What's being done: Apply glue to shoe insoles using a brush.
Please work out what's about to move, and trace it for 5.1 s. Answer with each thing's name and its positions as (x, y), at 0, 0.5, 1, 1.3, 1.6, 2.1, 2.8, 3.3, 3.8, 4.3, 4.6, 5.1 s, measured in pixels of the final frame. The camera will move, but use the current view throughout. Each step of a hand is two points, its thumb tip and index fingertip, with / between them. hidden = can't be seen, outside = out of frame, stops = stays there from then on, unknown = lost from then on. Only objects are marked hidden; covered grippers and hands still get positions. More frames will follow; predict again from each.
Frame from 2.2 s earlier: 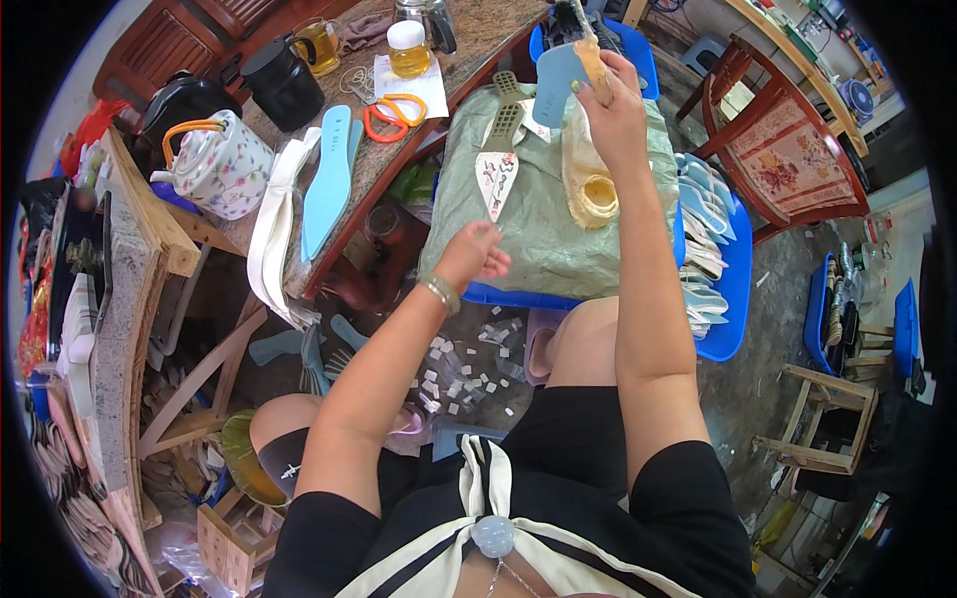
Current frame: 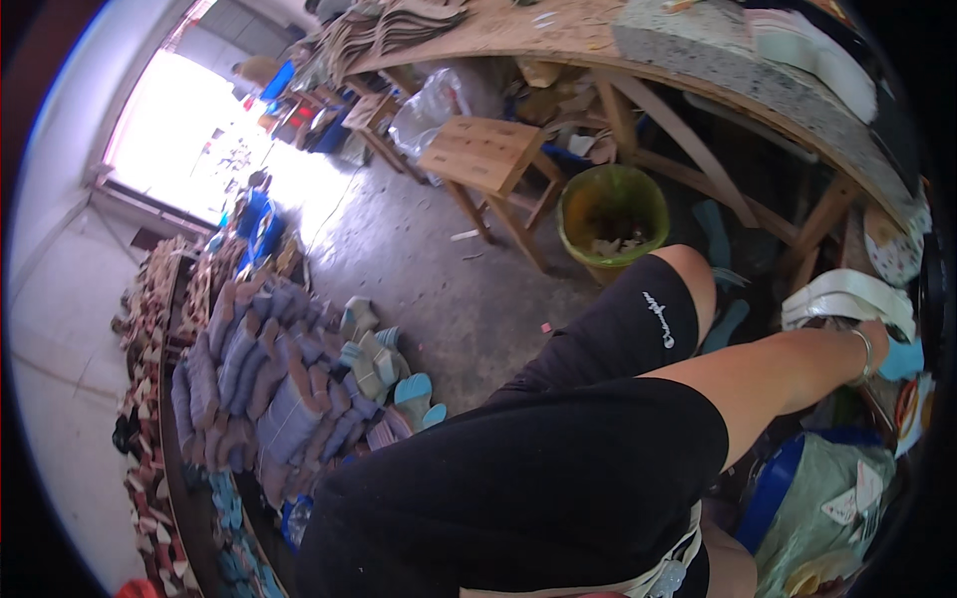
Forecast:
wooden-handled glue brush: hidden hidden hidden hidden outside outside (799, 595) (781, 531) (821, 497) (830, 508) (793, 476) (826, 520)
blue-backed insole with gray grid heel: (902, 359) (904, 342) (841, 468) (813, 464) (816, 451) (818, 448) (815, 454) (817, 446) (815, 437) (804, 465) stops
left hand: (887, 371)/(891, 351) (891, 338)/(890, 317) (820, 474)/(827, 471) (782, 458)/(797, 451) (780, 443)/(790, 438) (783, 438)/(790, 436) (780, 442)/(788, 439) (783, 438)/(790, 436) (779, 429)/(788, 426) (766, 447)/(774, 447) (761, 440)/(766, 440) (763, 434)/(770, 430)

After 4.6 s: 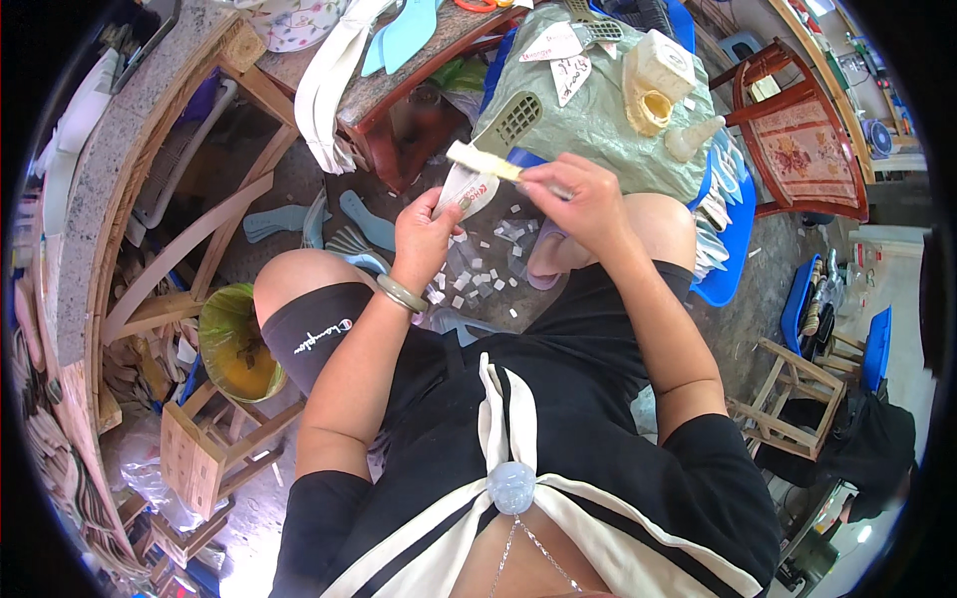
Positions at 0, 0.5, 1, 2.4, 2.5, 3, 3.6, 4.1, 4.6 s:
wooden-handled glue brush: (498, 167) (571, 104) (567, 99) (668, 110) (665, 108) (662, 127) (509, 162) (559, 105) (499, 156)
blue-backed insole with gray grid heel: (486, 155) (488, 151) (440, 125) (455, 143) (451, 136) (434, 137) (444, 148) (476, 162) (481, 172)
left hand: (458, 206)/(461, 197) (448, 207)/(444, 199) (401, 177)/(422, 181) (429, 216)/(417, 194) (423, 207)/(415, 190) (419, 190)/(427, 196) (416, 199)/(425, 198) (436, 210)/(442, 216) (443, 215)/(447, 221)
right hand: (532, 185)/(530, 175) (595, 123)/(596, 119) (595, 125)/(592, 116) (681, 119)/(684, 118) (677, 115)/(678, 114) (670, 141)/(674, 140) (541, 179)/(541, 167) (587, 117)/(588, 111) (538, 169)/(533, 160)

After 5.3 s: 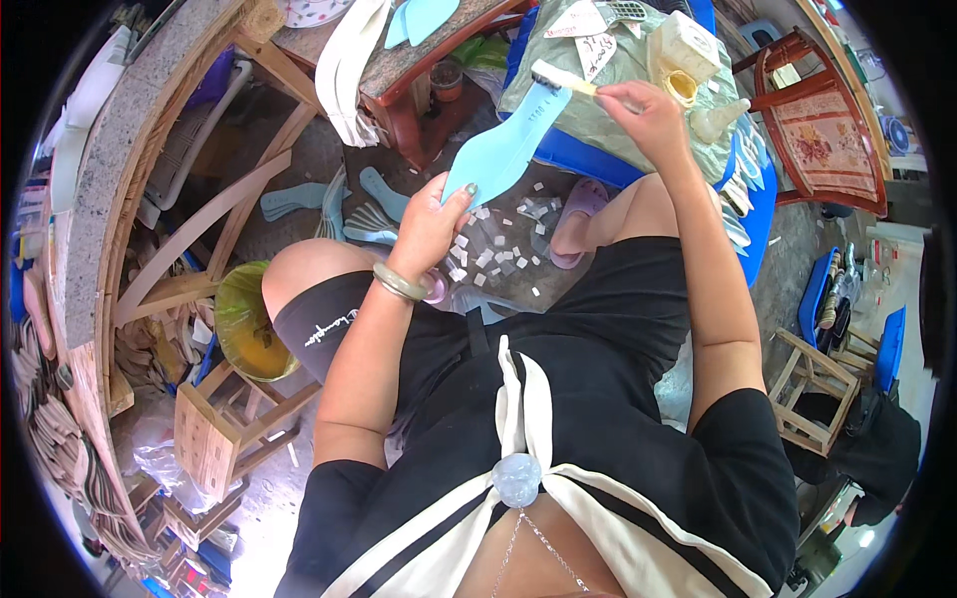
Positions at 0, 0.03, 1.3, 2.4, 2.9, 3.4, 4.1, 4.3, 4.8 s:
wooden-handled glue brush: (576, 84) (578, 81) (483, 150) (556, 64) (505, 186) (527, 209) (546, 209) (554, 204) (569, 205)
blue-backed insole with gray grid heel: (507, 144) (506, 142) (481, 122) (465, 120) (448, 122) (458, 121) outside (587, 22) hidden
blue-backed insole with gray grid heel: (431, 16) (431, 16) (431, 16) (431, 16) (431, 16) (431, 16) (431, 16) (431, 16) outside
left hand: (471, 189)/(475, 188) (471, 188)/(476, 188) (451, 176)/(454, 175) (437, 170)/(440, 168) (425, 174)/(429, 173) (437, 168)/(439, 167) (564, 27)/(552, 0) (628, 56)/(617, 31) (433, 33)/(406, 9)
right hand: (600, 106)/(601, 98) (604, 100)/(605, 93) (533, 156)/(529, 147) (586, 84)/(584, 75) (542, 197)/(534, 188) (558, 197)/(552, 193) (573, 212)/(569, 208) (585, 211)/(581, 205) (598, 210)/(592, 206)

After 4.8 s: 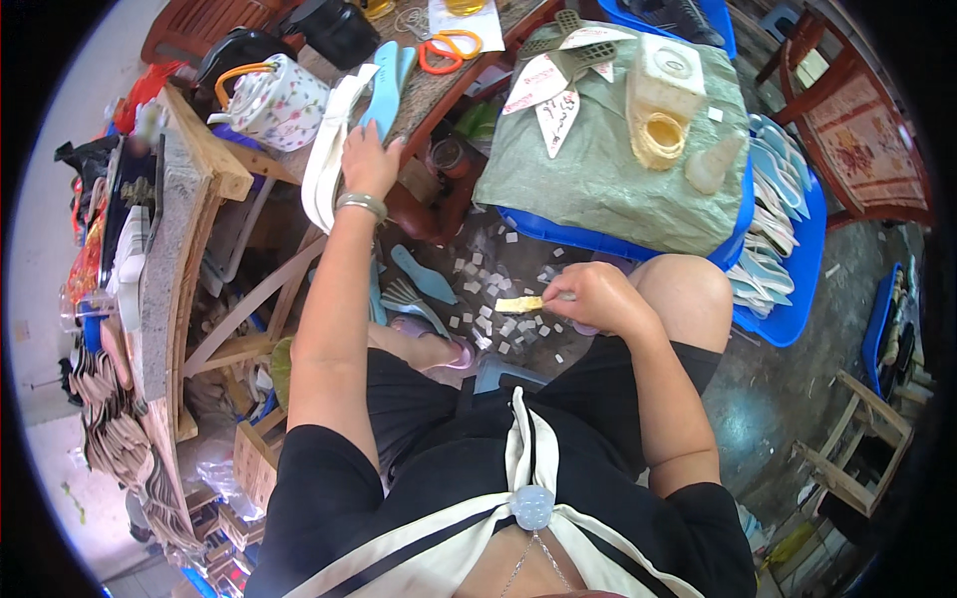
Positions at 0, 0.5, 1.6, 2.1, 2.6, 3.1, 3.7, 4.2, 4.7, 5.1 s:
wooden-handled glue brush: (526, 303) (559, 217) (702, 171) (736, 187) (729, 187) (724, 176) (704, 172) (696, 167) (725, 179) (707, 174)
blue-backed insole with gray grid heel: hidden hidden (483, 105) (483, 105) hidden hidden (458, 213) (449, 145) (597, 89) (597, 89)
blue-backed insole with gray grid heel: (383, 93) (360, 89) (375, 125) stops
left hand: (397, 138)/(369, 119) (335, 132)/(347, 132) (458, 203)/(457, 195) (458, 92)/(459, 97) (463, 83)/(463, 89) (474, 82)/(470, 88) (445, 215)/(443, 209) (423, 167)/(428, 146) (539, 190)/(548, 160) (400, 163)/(376, 135)
right hand: (556, 307)/(554, 300) (588, 242)/(583, 233) (717, 218)/(703, 204) (738, 220)/(719, 219) (729, 208)/(705, 217) (722, 199)/(702, 206) (714, 224)/(704, 212) (710, 223)/(702, 204) (732, 234)/(722, 215) (722, 227)/(710, 213)

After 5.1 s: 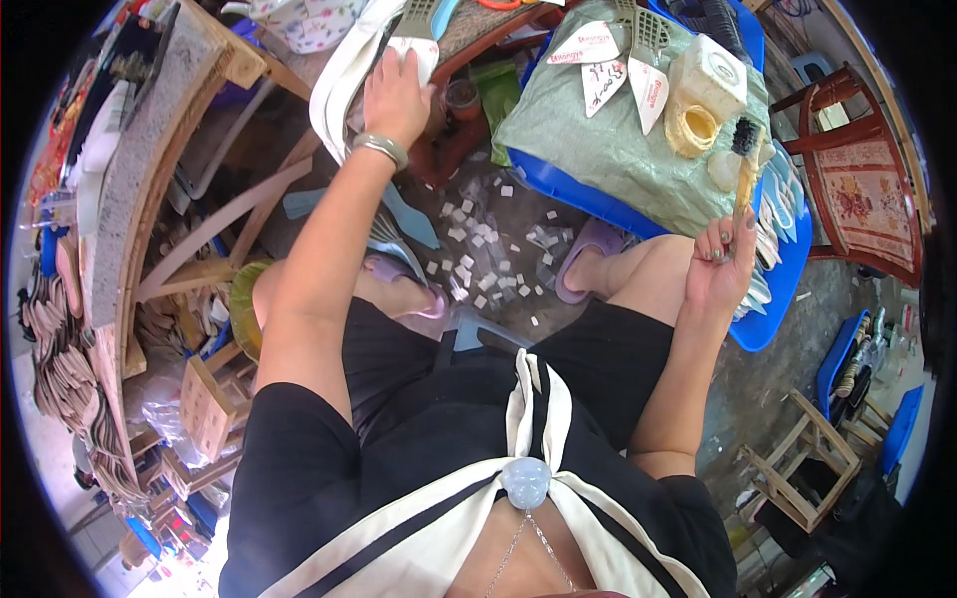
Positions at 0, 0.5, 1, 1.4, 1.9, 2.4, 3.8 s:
wooden-handled glue brush: (746, 172) (724, 157) (736, 150) (712, 132) (707, 139) (593, 188) (459, 243)
blue-backed insole with gray grid heel: (414, 39) (379, 63) (505, 100) (587, 162) (574, 179) (480, 163) (462, 200)
left hand: (429, 85)/(412, 51) (353, 67)/(364, 56) (439, 157)/(472, 141) (547, 192)/(551, 171) (526, 210)/(541, 202) (443, 216)/(455, 195) (424, 257)/(431, 238)
right hand: (751, 221)/(741, 207) (734, 202)/(727, 193) (757, 188)/(755, 179) (730, 144)/(732, 142) (717, 154)/(721, 155) (622, 231)/(622, 222) (503, 270)/(501, 256)

